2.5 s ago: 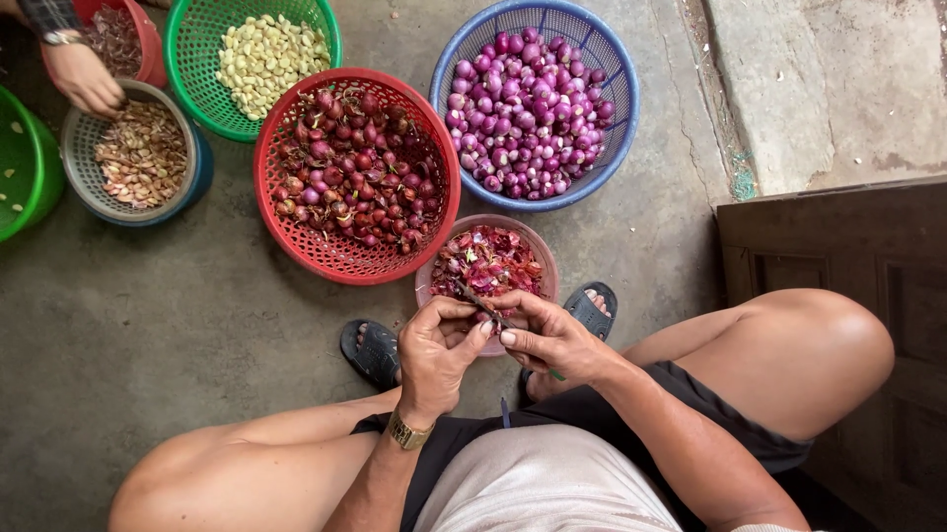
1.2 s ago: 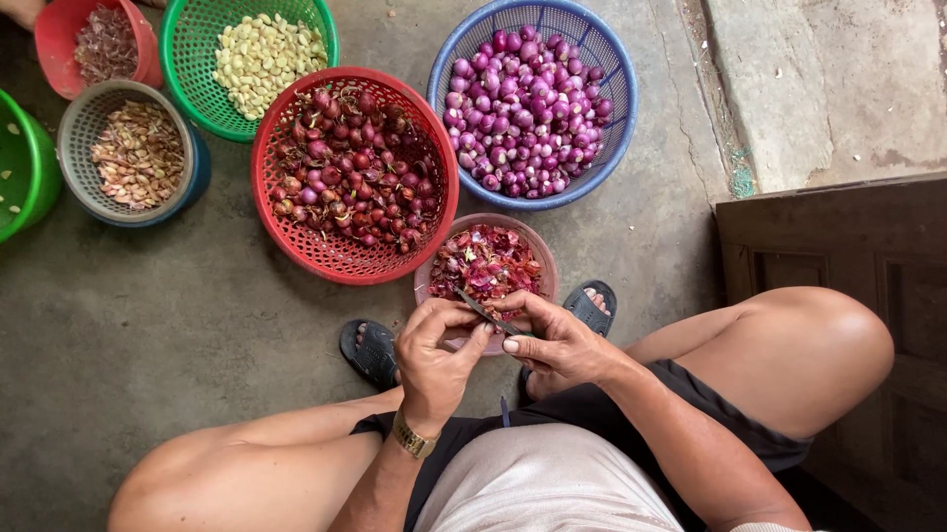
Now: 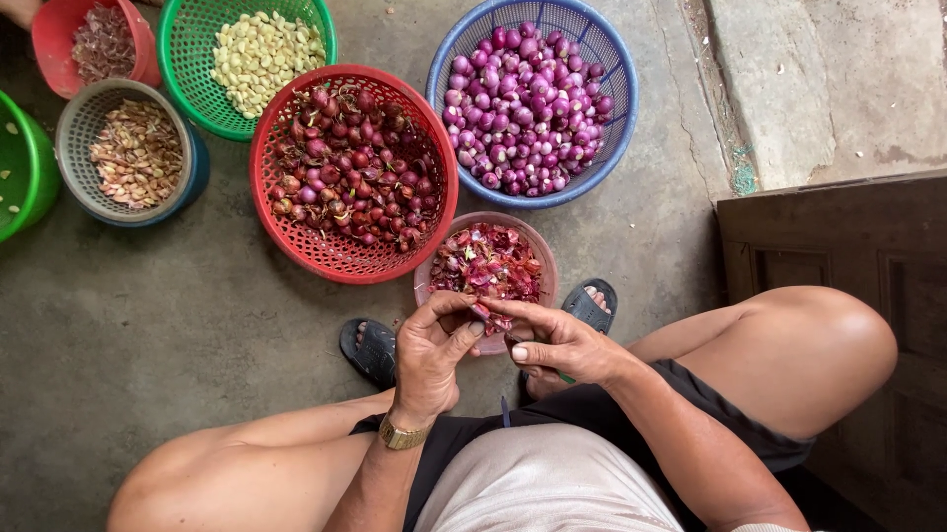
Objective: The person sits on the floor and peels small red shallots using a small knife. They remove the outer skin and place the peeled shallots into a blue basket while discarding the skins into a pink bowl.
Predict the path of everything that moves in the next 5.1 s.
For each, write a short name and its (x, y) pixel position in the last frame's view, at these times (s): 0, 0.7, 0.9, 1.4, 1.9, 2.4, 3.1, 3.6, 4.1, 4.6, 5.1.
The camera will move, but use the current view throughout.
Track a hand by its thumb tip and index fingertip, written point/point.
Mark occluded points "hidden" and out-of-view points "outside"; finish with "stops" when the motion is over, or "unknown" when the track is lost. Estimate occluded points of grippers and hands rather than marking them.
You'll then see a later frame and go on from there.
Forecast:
small knife with green handle: (516, 338) (525, 327) (539, 314) (522, 314) (522, 332) (512, 330) (518, 337) (506, 335) (503, 328) (528, 333) (509, 332)
small red shallot: hidden hidden hidden hidden hidden (367, 220) (473, 311) (464, 314) (475, 318) (454, 305) (470, 309)
left hand: (482, 323)/(472, 299) (471, 315)/(471, 288) (457, 306)/(462, 281) (407, 171)/(402, 149) (355, 217)/(339, 195) (354, 219)/(356, 203) (471, 315)/(471, 298) (476, 319)/(461, 301) (482, 326)/(469, 321) (443, 303)/(451, 286) (477, 316)/(462, 297)
right hand: (519, 352)/(488, 302) (523, 333)/(499, 289) (527, 306)/(512, 262) (516, 311)/(501, 271) (504, 314)/(493, 272) (498, 321)/(478, 283) (509, 334)/(484, 289) (509, 353)/(482, 297) (505, 345)/(481, 303) (520, 328)/(500, 290) (511, 351)/(484, 298)

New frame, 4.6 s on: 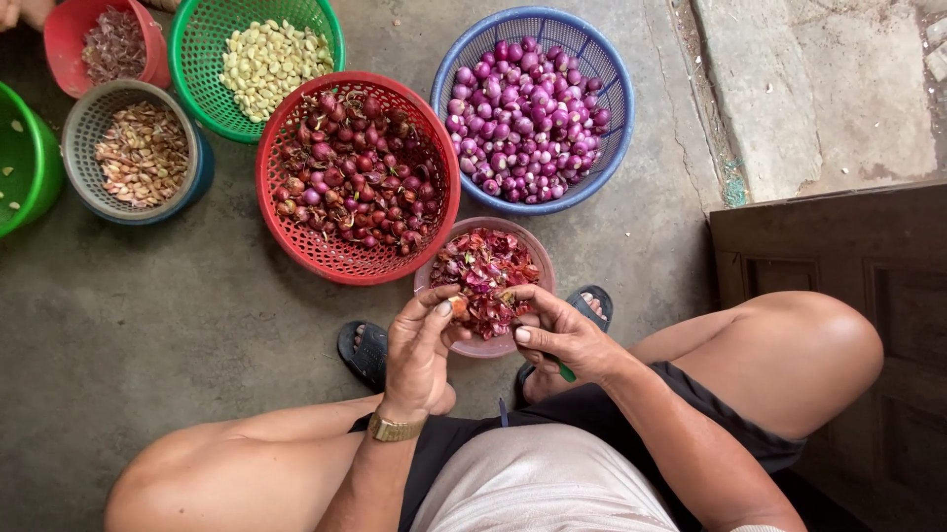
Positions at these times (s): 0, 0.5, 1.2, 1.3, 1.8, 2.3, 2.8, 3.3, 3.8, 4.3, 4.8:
small red shallot: (457, 307) (474, 311) (484, 314) (485, 311) (480, 315) (488, 314) (486, 311) (484, 312) (487, 312) (485, 315) (482, 318)
left hand: (447, 305)/(454, 288) (481, 319)/(465, 299) (473, 317)/(474, 299) (469, 315)/(476, 299) (493, 326)/(481, 310) (479, 318)/(482, 299) (483, 320)/(483, 296) (483, 321)/(475, 296) (486, 321)/(477, 297) (493, 323)/(479, 297) (499, 330)/(472, 315)
right hand: (523, 332)/(503, 294) (514, 354)/(487, 301) (525, 331)/(507, 294) (525, 327)/(505, 288) (517, 351)/(492, 304) (526, 336)/(504, 299) (527, 334)/(504, 290) (523, 329)/(503, 292) (527, 330)/(506, 289) (525, 344)/(501, 298) (523, 352)/(491, 302)

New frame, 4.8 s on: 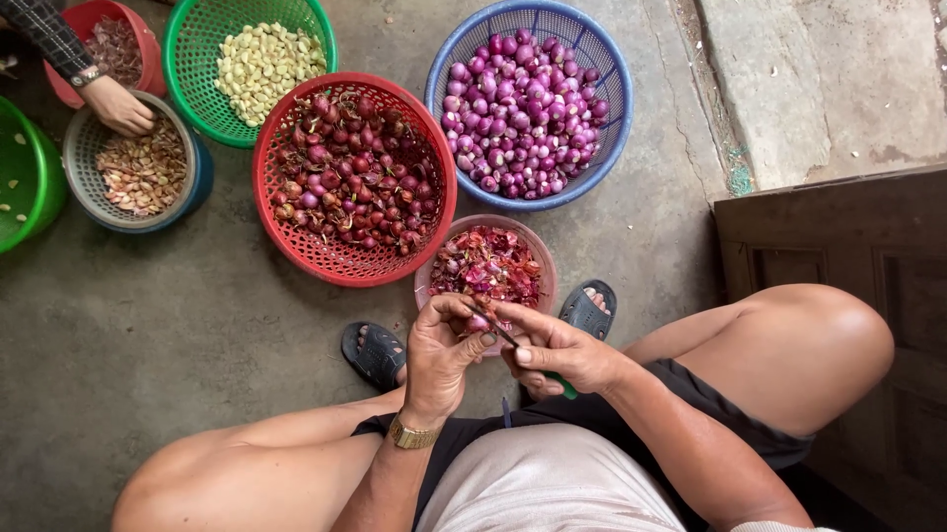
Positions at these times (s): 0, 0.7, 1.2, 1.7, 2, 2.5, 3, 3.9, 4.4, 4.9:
left hand: (496, 332)/(468, 317) (484, 324)/(473, 307) (475, 322)/(474, 302) (484, 323)/(472, 304) (481, 318)/(470, 298) (480, 321)/(469, 301) (489, 329)/(478, 308) (479, 327)/(479, 305) (473, 322)/(472, 301) (496, 327)/(479, 309)
right hand: (519, 354)/(487, 304) (524, 344)/(497, 299) (527, 338)/(502, 296) (524, 347)/(493, 301) (525, 348)/(494, 295) (521, 357)/(496, 302) (520, 334)/(495, 289) (527, 335)/(501, 290) (527, 330)/(507, 277) (518, 356)/(492, 301)

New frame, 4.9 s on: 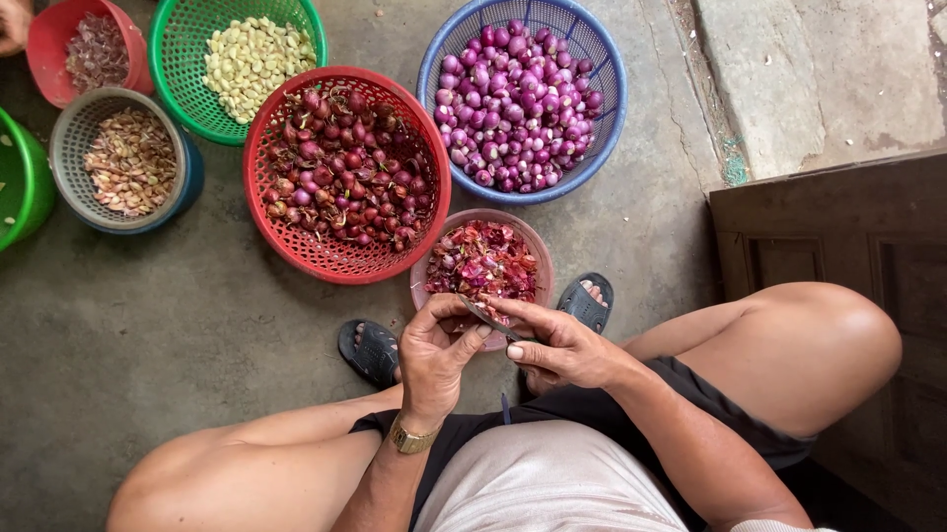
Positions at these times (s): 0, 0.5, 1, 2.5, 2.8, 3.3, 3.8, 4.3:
small knife with green handle: (509, 332) (528, 322) (509, 331) (521, 332) (507, 327) (524, 331) stops
left hand: (492, 325)/(475, 307) (474, 320)/(470, 303) (484, 321)/(467, 311) (478, 316)/(468, 303) (486, 320)/(471, 310) (466, 316)/(467, 302) (466, 315)/(466, 299) (462, 310)/(457, 296)
right hand: (514, 354)/(487, 299) (527, 331)/(505, 288) (514, 351)/(487, 300) (521, 342)/(497, 291) (517, 348)/(488, 300) (520, 330)/(496, 289) (522, 314)/(508, 272) (518, 325)/(502, 272)

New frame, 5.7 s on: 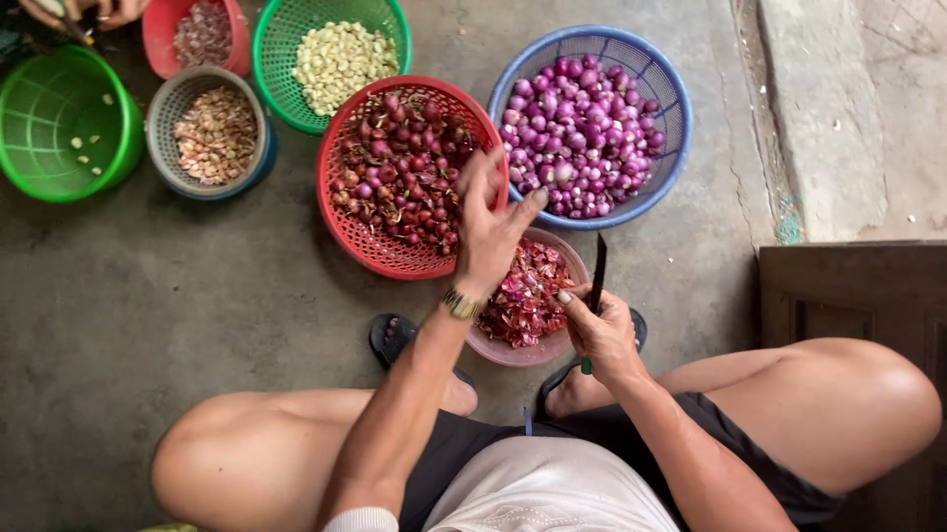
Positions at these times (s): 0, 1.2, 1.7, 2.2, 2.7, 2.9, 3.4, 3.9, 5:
small knife with green handle: (593, 301) (544, 311) (546, 318) (542, 309) (540, 310) (537, 311) (535, 310) (539, 271) (573, 347)
small red shallot: hidden hidden hidden hidden hidden hidden (401, 207) (457, 205) (533, 322)
left hand: (538, 193)/(516, 162) (501, 344)/(494, 350) (515, 299)/(507, 304) (447, 239)/(452, 248) (393, 222)/(397, 223) (404, 221)/(395, 213) (416, 201)/(409, 200) (458, 208)/(452, 196) (538, 346)/(526, 317)
right hand: (568, 297)/(566, 303) (534, 328)/(532, 278) (533, 317)/(521, 304) (530, 312)/(521, 270) (522, 318)/(526, 267) (520, 318)/(521, 270) (524, 293)/(514, 256) (531, 259)/(518, 223) (577, 370)/(551, 317)

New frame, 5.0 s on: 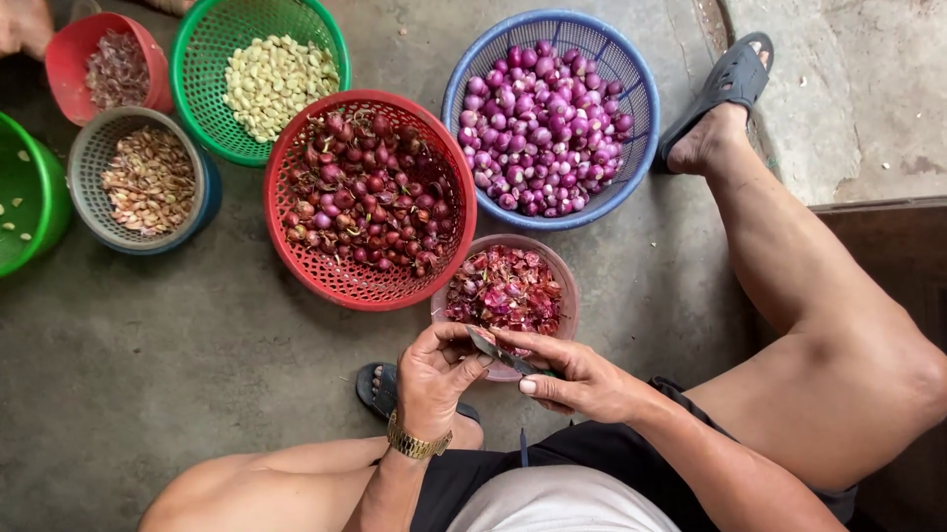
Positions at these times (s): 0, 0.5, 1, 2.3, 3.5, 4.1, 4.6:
small knife with green handle: (519, 364) (514, 362) (545, 377) (552, 381) (544, 380) (540, 369) (543, 382)
small red shallot: (479, 340) (489, 356) (465, 335) (487, 344) stops
left hand: (486, 365)/(472, 335) (499, 370)/(482, 353) (456, 342)/(468, 319) (481, 358)/(478, 329) (493, 371)/(486, 329) (491, 369)/(485, 336) (485, 365)/(483, 333)
right hand: (525, 388)/(495, 334) (521, 378)/(498, 343) (542, 372)/(517, 338) (535, 364)/(515, 320) (539, 382)/(506, 327) (540, 376)/(508, 332) (539, 385)/(505, 329)

